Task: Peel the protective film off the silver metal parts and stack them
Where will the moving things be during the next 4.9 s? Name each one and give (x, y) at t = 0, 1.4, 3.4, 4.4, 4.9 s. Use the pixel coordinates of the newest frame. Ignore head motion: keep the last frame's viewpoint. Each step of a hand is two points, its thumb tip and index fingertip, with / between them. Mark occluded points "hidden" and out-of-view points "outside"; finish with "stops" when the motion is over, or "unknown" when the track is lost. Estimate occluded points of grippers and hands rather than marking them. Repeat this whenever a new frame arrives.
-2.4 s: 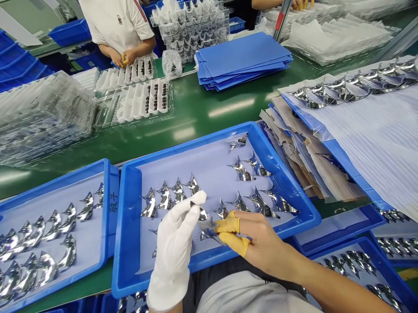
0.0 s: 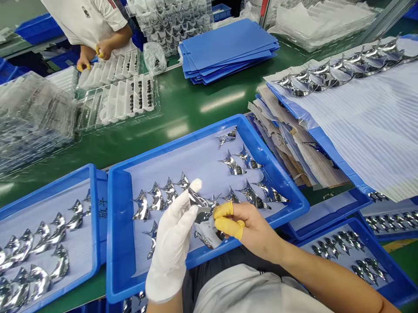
curved silver metal part: (206, 223) (205, 217) (212, 226) (202, 223) (211, 234)
left hand: (192, 204)/(192, 185) (198, 193)/(201, 185) (203, 199)/(222, 194) (188, 220)/(186, 203) unknown
right hand: (215, 224)/(219, 230) (211, 214)/(216, 221) (209, 234)/(215, 235) (218, 236)/(208, 238) (216, 226)/(220, 229)

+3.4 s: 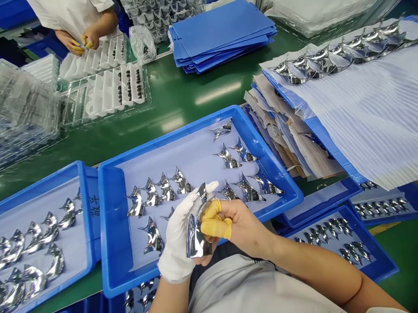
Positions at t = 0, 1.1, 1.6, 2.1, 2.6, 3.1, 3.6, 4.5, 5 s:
curved silver metal part: (199, 224) (191, 219) (200, 230) (205, 183) (196, 165) (197, 169) stops
curved silver metal part: (227, 157) (227, 157) (227, 157) (227, 157) (227, 157) (222, 153) (183, 213) (176, 216) (180, 222)
left hand: (195, 193)/(216, 188) (180, 216)/(178, 199) unknown
right hand: (200, 230)/(207, 230) (211, 231)/(200, 233) (208, 220)/(213, 223) (211, 193)/(209, 195) (189, 172)/(195, 170) (221, 153)/(220, 155) (201, 208)/(189, 196) (193, 216)/(202, 219) (194, 209)/(205, 216)

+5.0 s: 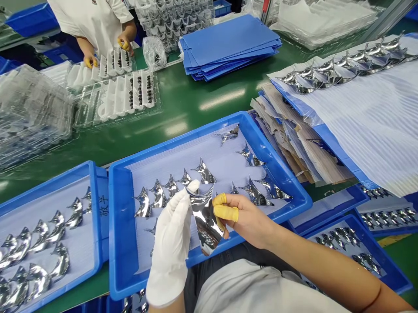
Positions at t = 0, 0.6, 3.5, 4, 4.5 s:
curved silver metal part: (229, 135) (229, 135) (231, 133) (236, 175) (226, 203)
left hand: (174, 196)/(187, 193) (198, 197)/(192, 178) (226, 134)/(222, 135) (225, 153)/(225, 153) unknown

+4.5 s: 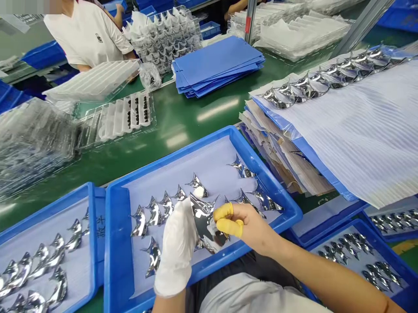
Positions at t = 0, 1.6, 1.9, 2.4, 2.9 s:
curved silver metal part: (206, 224) (199, 241) (199, 236) (202, 232) (203, 229)
right hand: (214, 226)/(216, 228) (206, 227)/(214, 236) (206, 232)/(215, 237) (207, 228)/(215, 234) (208, 225)/(214, 230)

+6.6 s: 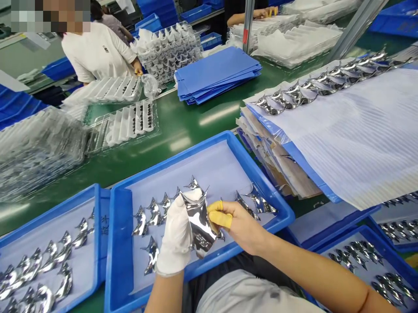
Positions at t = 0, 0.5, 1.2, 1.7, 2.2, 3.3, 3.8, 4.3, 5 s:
curved silver metal part: (201, 223) (170, 242) (158, 270) (173, 266) (167, 267) (171, 273) (164, 266) (164, 267) (162, 271)
left hand: (196, 200)/(199, 197) (184, 256)/(176, 215) (148, 252)/(160, 235) (145, 244)/(162, 237) (149, 246)/(158, 229) unknown
right hand: (207, 215)/(208, 222) (178, 258)/(180, 255) (172, 284)/(169, 294) (175, 271)/(179, 274) (175, 274)/(173, 281) (173, 249)/(184, 259) (173, 254)/(182, 263) (166, 267)/(178, 272) (156, 283)/(171, 277)

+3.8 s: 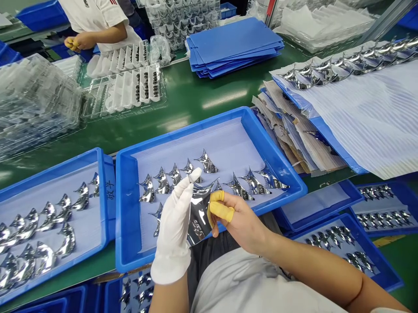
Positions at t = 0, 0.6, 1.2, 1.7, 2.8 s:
curved silver metal part: (200, 214) (196, 217) (194, 221) (199, 220) (194, 218)
left hand: (192, 185)/(194, 174) (185, 192)/(191, 176) (188, 195)/(201, 182) unknown
right hand: (207, 205)/(214, 214) (203, 214)/(213, 221) (197, 225)/(206, 224) (198, 219)/(205, 223) (208, 230)/(207, 232)

